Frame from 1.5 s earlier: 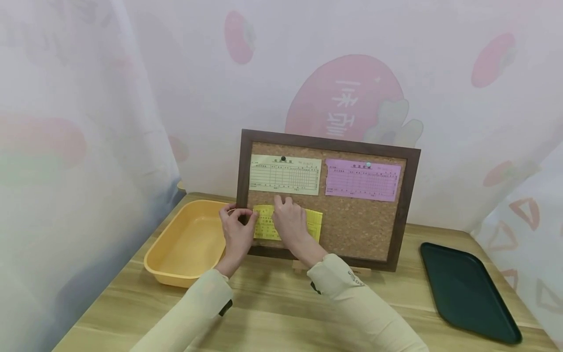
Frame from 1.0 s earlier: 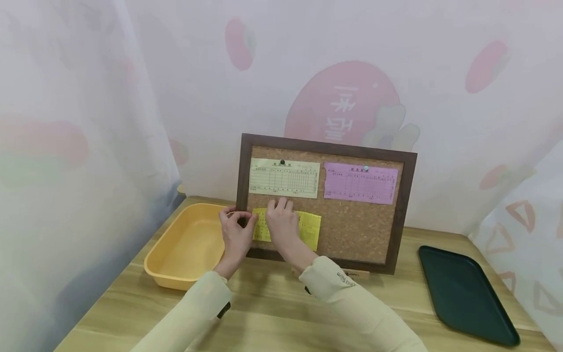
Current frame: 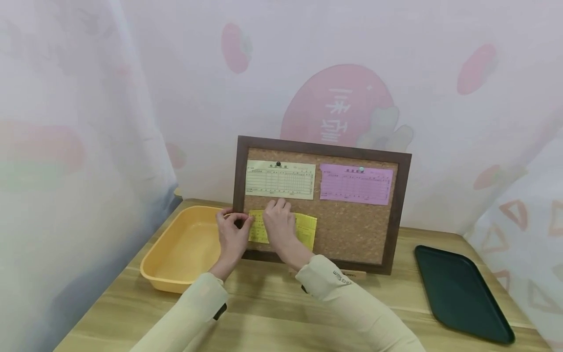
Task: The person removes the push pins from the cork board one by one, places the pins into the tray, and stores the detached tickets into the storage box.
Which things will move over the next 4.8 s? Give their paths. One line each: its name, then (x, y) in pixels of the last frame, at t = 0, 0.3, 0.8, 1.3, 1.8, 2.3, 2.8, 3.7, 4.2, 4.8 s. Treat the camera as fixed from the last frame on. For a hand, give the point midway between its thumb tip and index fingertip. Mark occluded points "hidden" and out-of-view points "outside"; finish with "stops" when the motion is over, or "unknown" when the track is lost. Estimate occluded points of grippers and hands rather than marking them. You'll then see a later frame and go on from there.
bright yellow ticket: (282, 229) (281, 229) (282, 229) (280, 229) (279, 229) (277, 228) (272, 229) (226, 205) (207, 229) (218, 241)
left hand: (241, 218) (241, 218) (241, 218) (242, 218) (241, 218) (241, 218) (240, 218) (183, 209) (167, 237) (175, 255)
right hand: (265, 211) (265, 211) (265, 210) (264, 209) (263, 209) (264, 212) (277, 213) (340, 222) (398, 243) (424, 269)

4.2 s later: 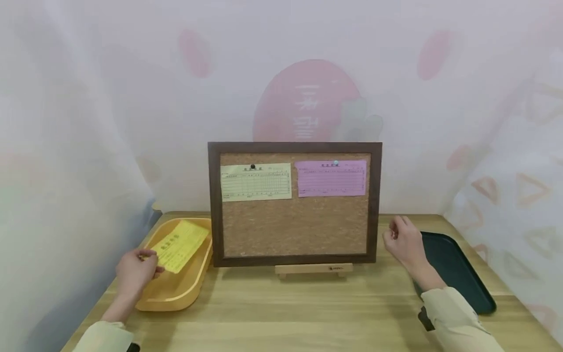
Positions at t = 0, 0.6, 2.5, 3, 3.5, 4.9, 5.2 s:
bright yellow ticket: (179, 245) (202, 251) (188, 275) stops
left hand: (146, 255) (157, 273) (175, 260) (204, 203) (219, 176) (220, 168) (220, 170)
right hand: (379, 230) (407, 251) (411, 257) (382, 215) (362, 198) (277, 181) (273, 181)

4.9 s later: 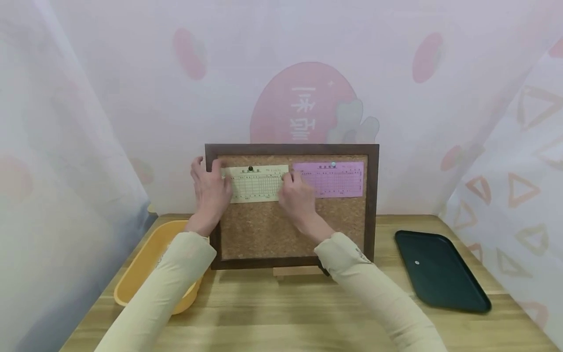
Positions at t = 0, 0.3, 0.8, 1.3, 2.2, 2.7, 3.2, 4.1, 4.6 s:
left hand: (218, 170) (217, 172) (216, 173) (221, 179) (217, 179) (217, 178) (216, 177) (214, 176) (206, 183)
right hand: (275, 182) (271, 183) (264, 180) (246, 171) (242, 169) (240, 168) (239, 165) (240, 167) (267, 175)

